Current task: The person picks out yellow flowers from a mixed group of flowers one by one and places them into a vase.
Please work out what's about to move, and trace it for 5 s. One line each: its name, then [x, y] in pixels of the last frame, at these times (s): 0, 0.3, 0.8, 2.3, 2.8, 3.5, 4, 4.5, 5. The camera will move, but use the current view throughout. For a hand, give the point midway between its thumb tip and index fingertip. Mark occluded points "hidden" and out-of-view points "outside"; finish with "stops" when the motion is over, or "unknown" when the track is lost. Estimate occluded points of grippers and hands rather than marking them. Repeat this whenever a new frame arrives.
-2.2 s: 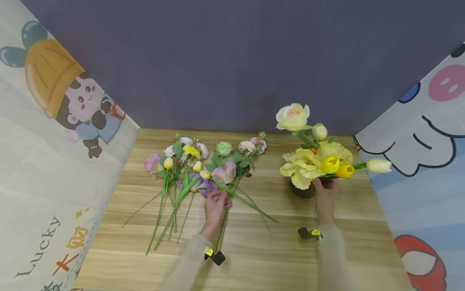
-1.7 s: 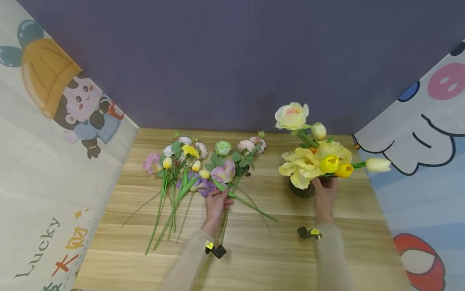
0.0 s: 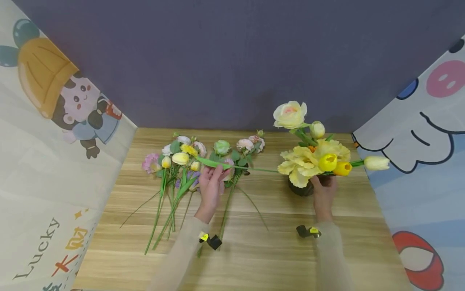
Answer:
pale yellow tulip: [180, 158] [180, 135] [207, 115] [258, 99] [280, 91] [294, 124] stops
left hand: [222, 164] [227, 144] [253, 133] [288, 131] [299, 131] [303, 152] [282, 174] [260, 193] [230, 195]

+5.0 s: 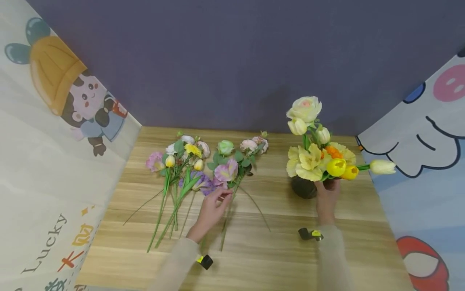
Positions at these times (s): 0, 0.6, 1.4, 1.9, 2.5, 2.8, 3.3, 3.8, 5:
yellow carnation: [193, 150] [193, 150] [193, 150] [193, 150] [194, 151] [196, 150] [196, 139] [194, 125] [147, 126]
left hand: [233, 196] [191, 185] [178, 177] [180, 174] [180, 174] [181, 173] [185, 164] [188, 152] [194, 131]

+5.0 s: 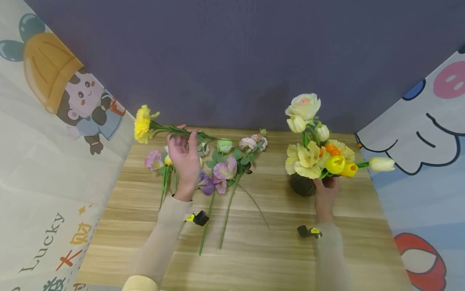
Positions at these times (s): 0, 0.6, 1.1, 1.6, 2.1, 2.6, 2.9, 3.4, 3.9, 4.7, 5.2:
yellow carnation: [143, 124] [180, 125] [198, 120] [218, 103] [235, 85] [256, 100] [271, 114] [278, 125] [288, 118] stops
left hand: [191, 129] [221, 125] [240, 126] [260, 116] [273, 109] [288, 123] [297, 137] [306, 148] [297, 153] [250, 185] [216, 188]

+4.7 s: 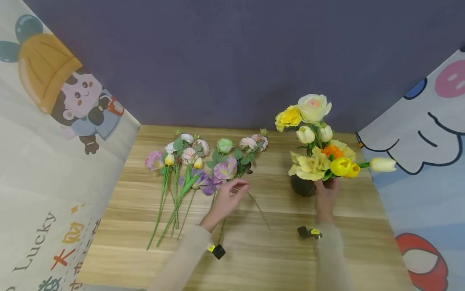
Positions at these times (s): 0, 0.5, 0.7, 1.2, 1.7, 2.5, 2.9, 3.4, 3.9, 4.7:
pale yellow tulip: [198, 162] [198, 162] [198, 162] [198, 162] [198, 162] [198, 161] [198, 160] [193, 147] [179, 134] [173, 153]
left hand: [251, 185] [216, 188] [207, 188] [193, 190] [188, 192] [182, 190] [181, 187] [181, 180] [181, 170] [212, 167]

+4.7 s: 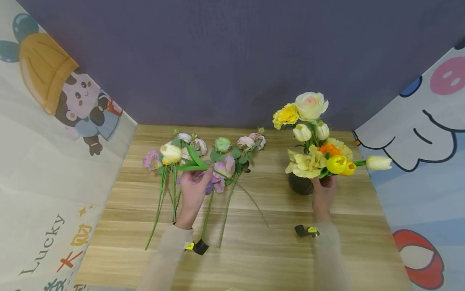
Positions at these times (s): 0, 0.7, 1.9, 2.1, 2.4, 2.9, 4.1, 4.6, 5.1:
pale yellow tulip: [171, 152] [188, 150] [192, 150] [201, 148] [208, 151] [224, 134] [306, 112] [292, 122] [254, 112]
dark vase with flowers: [302, 185] [301, 180] [295, 181] stops
left hand: [210, 166] [230, 167] [249, 156] [257, 155] [262, 156] [272, 150] [315, 146] [310, 149] [293, 143]
right hand: [322, 167] [321, 166] [315, 161] stops

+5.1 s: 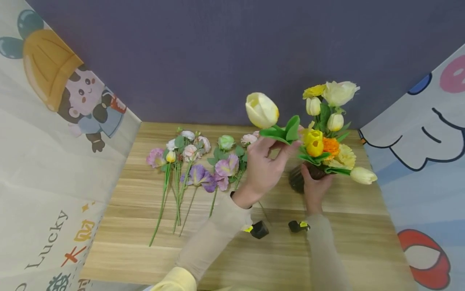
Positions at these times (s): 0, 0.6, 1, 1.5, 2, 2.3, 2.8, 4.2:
pale yellow tulip: [262, 110] [279, 118] [275, 117] [263, 117] [250, 116] [248, 118] [263, 117] [225, 116]
left hand: [302, 141] [309, 144] [306, 144] [299, 141] [295, 139] [295, 141] [301, 142] [280, 135]

